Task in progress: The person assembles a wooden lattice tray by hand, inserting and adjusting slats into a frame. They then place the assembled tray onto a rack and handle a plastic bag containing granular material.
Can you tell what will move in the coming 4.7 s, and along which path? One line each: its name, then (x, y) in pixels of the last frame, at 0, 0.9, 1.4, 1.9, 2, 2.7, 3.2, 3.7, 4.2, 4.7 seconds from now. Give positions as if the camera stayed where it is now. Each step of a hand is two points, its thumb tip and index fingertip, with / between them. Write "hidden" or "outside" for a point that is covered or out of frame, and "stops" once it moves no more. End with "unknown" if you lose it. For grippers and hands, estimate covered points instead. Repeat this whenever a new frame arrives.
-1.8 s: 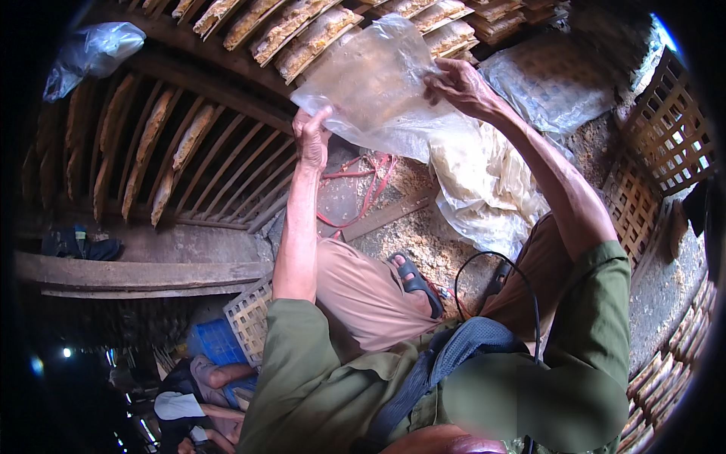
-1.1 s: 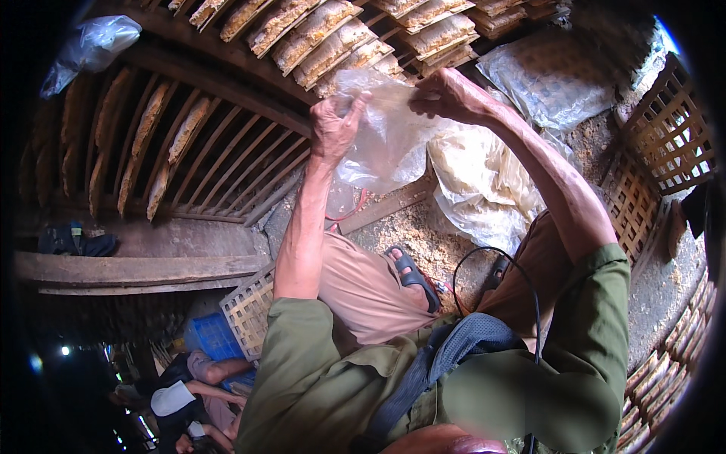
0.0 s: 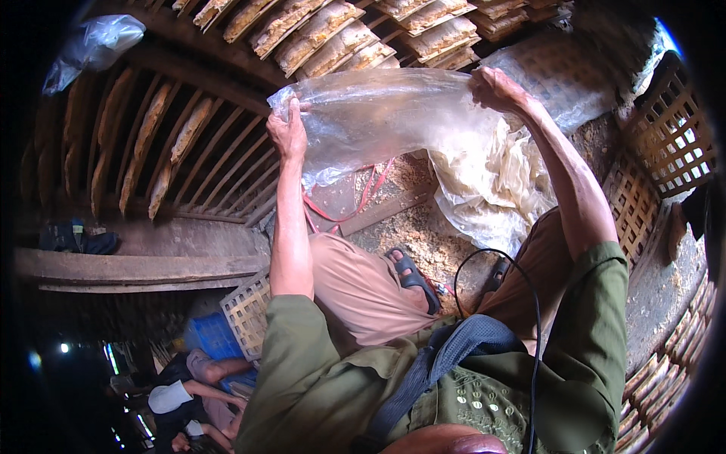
clear plastic sheet: (380, 113) (301, 203) (250, 326) (285, 314) (274, 327) (277, 326) (259, 322) (259, 322) (259, 322) hidden
left hand: (294, 98)/(300, 96) (248, 211)/(250, 206) (219, 317)/(220, 314) (247, 343)/(256, 370) (256, 335)/(256, 364) (306, 327)/(286, 344) (295, 326)/(278, 333) (261, 212)/(248, 197) (397, 159)/(396, 136) (391, 153)/(388, 129)
right hand: (471, 88)/(477, 89) (383, 132)/(381, 125) (266, 281)/(258, 280) (285, 227)/(279, 221) (322, 178)/(322, 172) (491, 121)/(491, 112) (503, 120)/(501, 107) (489, 147)/(483, 128) (525, 106)/(536, 111) (627, 117)/(623, 105)

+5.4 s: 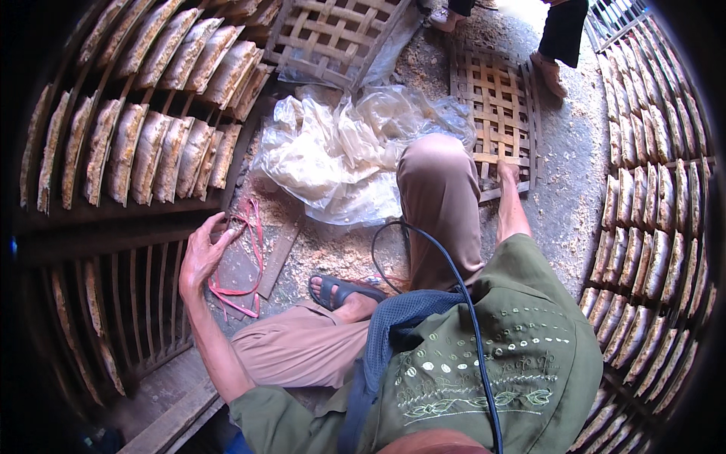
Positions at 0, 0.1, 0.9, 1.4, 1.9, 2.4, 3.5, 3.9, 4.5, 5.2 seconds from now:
woven bamboo lattice tray: (495, 119) (496, 120) (496, 135) (539, 137) (519, 141) (481, 114) (265, 149) (260, 145) (267, 157) (266, 157)
left hand: (233, 233)/(224, 214) (237, 228)/(228, 208) (238, 226)/(229, 205) (241, 221)/(231, 199) (246, 220)/(237, 196) (277, 169)/(267, 130) (170, 200)/(168, 183) (184, 184)/(173, 167) (220, 131)/(210, 120) (235, 129)/(218, 123)
right hand: (494, 162)/(508, 169) (497, 165)/(514, 170) (520, 163)/(522, 172) (557, 143)/(560, 152) (554, 140)/(562, 138) (508, 68)/(504, 56) (248, 42)/(237, 12) (273, 71)/(265, 58) (249, 107)/(238, 77) (252, 106)/(249, 68)

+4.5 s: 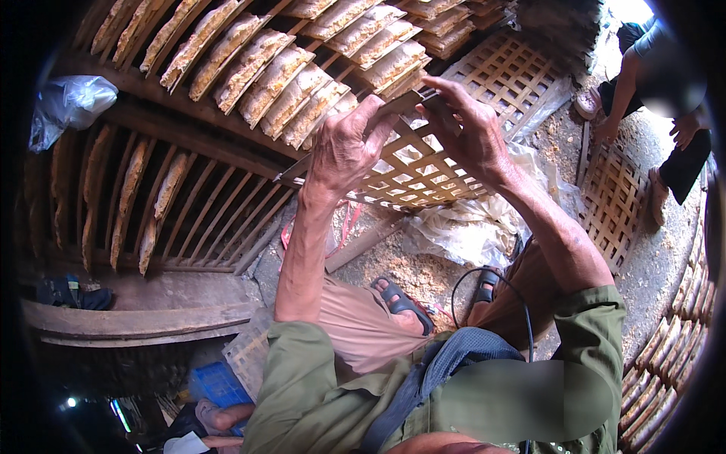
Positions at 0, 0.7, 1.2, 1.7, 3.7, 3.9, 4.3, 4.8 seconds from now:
woven bamboo lattice tray: (414, 161) (414, 161) (408, 161) (410, 168) (364, 175) (369, 161) (366, 126) (352, 135)
left hand: (394, 121)/(389, 106) (405, 125)/(393, 112) (400, 129)/(393, 116) (412, 132)/(404, 118) (285, 138)/(299, 148) (274, 128)/(272, 116) (266, 127)/(273, 124) (247, 132)/(260, 133)
right hand: (428, 116)/(431, 85) (430, 116)/(443, 83) (458, 75)/(442, 56) (429, 87)/(413, 106) (392, 135)/(405, 117) (398, 114)/(416, 110) (466, 50)/(462, 68) (458, 68)/(451, 82)

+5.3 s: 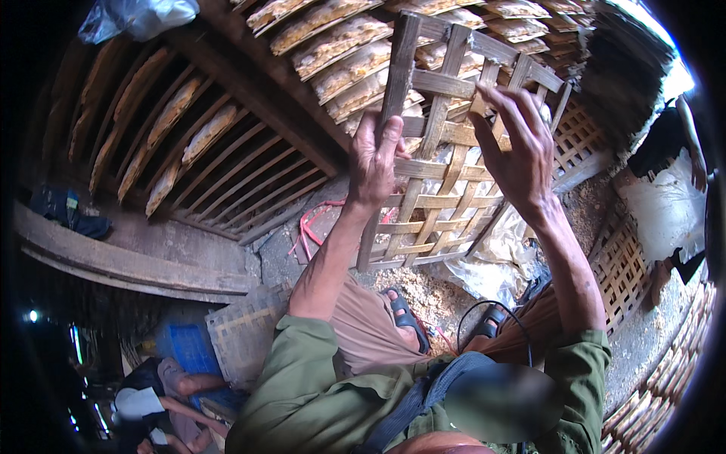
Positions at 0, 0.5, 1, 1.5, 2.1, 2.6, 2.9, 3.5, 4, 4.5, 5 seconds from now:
woven bamboo lattice tray: (451, 159) (465, 183) (465, 193) (478, 190) (482, 193) (476, 191) (477, 190) (478, 177) (475, 171) stops
left hand: (396, 116)/(399, 126) (418, 142)/(414, 151) (417, 155)/(417, 160) (427, 155)/(429, 162) (435, 156)/(435, 163) (426, 157)/(427, 162) (423, 154)/(425, 161) (412, 150)/(415, 154) stops
right hand: (475, 114)/(485, 80) (510, 103)/(513, 92) (547, 92)/(543, 77) (452, 136)/(453, 119) (462, 131)/(461, 121) (453, 146)/(451, 137) (451, 136)/(453, 118) (472, 125)/(486, 120) (512, 98)/(515, 86) (520, 102)/(522, 88) (513, 104)/(524, 87)

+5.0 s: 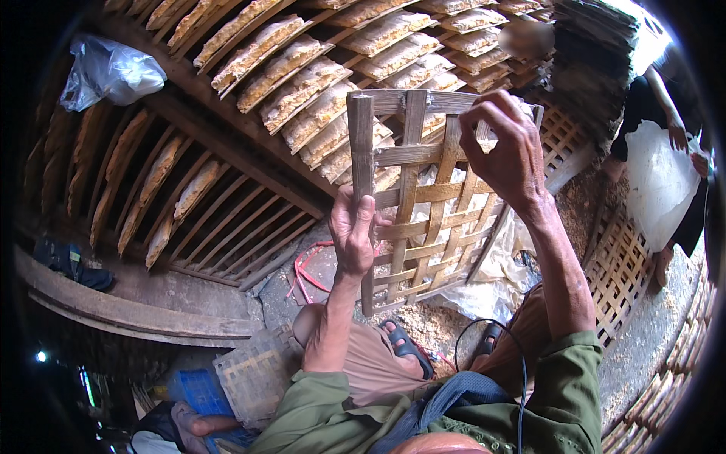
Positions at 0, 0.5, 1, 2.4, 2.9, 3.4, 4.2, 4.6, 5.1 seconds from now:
woven bamboo lattice tray: (437, 202) (443, 215) (431, 210) (444, 202) (447, 203) (429, 203) (425, 200) (417, 195) (419, 199)
left hand: (367, 197)/(371, 199) (384, 202)/(385, 208) (369, 194)/(374, 201) (365, 196)/(380, 195) (365, 196)/(379, 193) (349, 194)/(364, 193) (355, 206)/(357, 183) (349, 207)/(350, 183) (360, 195)/(368, 199)
right hand: (463, 130)/(471, 110) (469, 137)/(473, 127) (474, 123)/(480, 127) (389, 207)/(385, 180) (391, 210)/(382, 185) (390, 230)/(378, 213) (381, 220)/(378, 219) (375, 209)/(378, 212) (379, 204)/(378, 211)

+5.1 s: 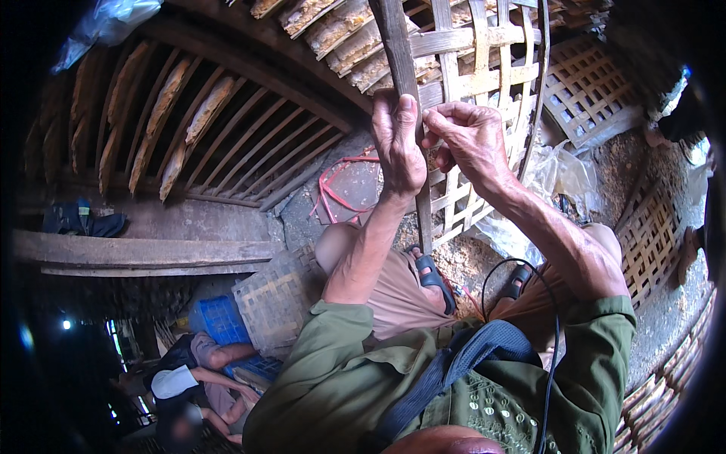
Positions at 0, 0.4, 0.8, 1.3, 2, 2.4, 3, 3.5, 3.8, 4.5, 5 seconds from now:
woven bamboo lattice tray: (476, 111) (467, 108) (471, 110) (464, 107) (490, 101) (497, 89) (495, 84) (484, 87) (506, 95) (507, 79) (505, 70)
left hand: (404, 98)/(412, 104) (371, 97)/(384, 80) (367, 86)/(387, 90) (366, 91)/(382, 83) (391, 103)/(395, 84) (411, 114)/(387, 90) (396, 98)/(392, 100) (397, 101)/(396, 98) (414, 122)/(422, 108) (435, 125)/(424, 113) (421, 109)/(418, 109)
right hand: (426, 111)/(422, 121) (421, 154)/(419, 135) (426, 169)/(415, 147) (437, 148)/(450, 139) (578, 24)/(575, 36) (583, 18)/(586, 41) (592, 20)/(590, 39) (583, 17)/(582, 34) (604, 22)/(598, 25) (610, 23)/(606, 27) (601, 20)/(596, 25)

